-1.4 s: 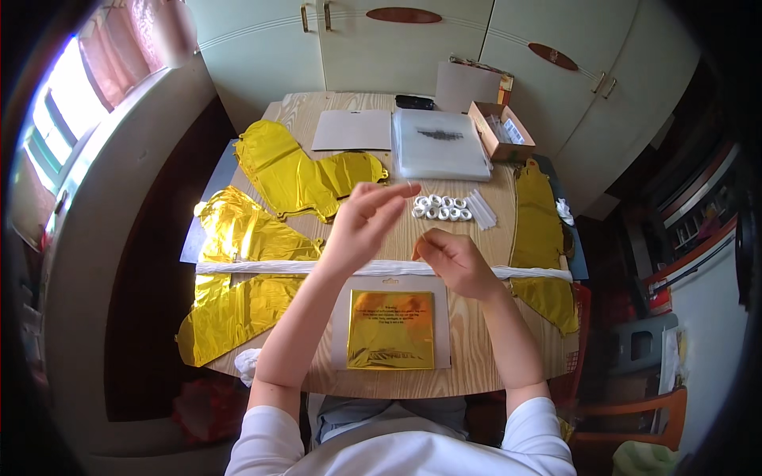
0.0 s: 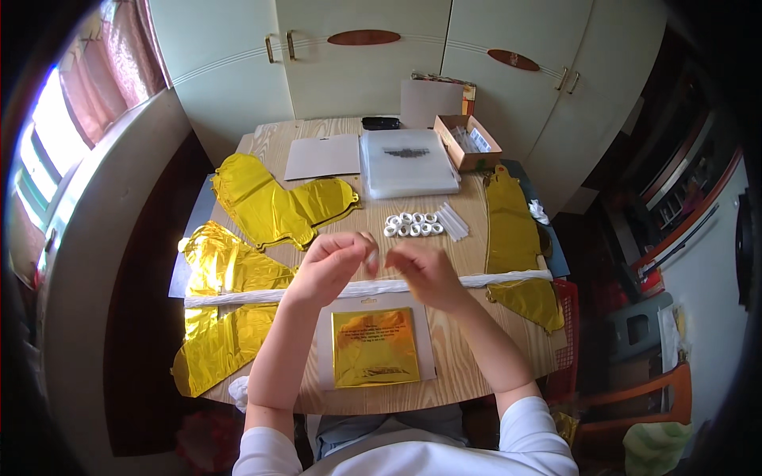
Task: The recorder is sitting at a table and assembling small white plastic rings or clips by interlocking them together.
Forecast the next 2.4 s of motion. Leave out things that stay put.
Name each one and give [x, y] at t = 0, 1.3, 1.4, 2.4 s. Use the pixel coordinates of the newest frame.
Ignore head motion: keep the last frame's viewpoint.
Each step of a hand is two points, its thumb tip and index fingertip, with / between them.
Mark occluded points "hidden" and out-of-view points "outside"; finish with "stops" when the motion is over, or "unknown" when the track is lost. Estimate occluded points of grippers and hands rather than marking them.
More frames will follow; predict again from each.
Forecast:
thin white ribbon: [371, 255] [385, 261] [385, 263] [390, 233]
left hand: [362, 247]/[375, 258] [378, 253]/[385, 258] [379, 258]/[389, 261] [378, 245]/[389, 245]
right hand: [390, 262]/[389, 266] [398, 254]/[396, 258] [405, 246]/[402, 250] [389, 259]/[387, 259]

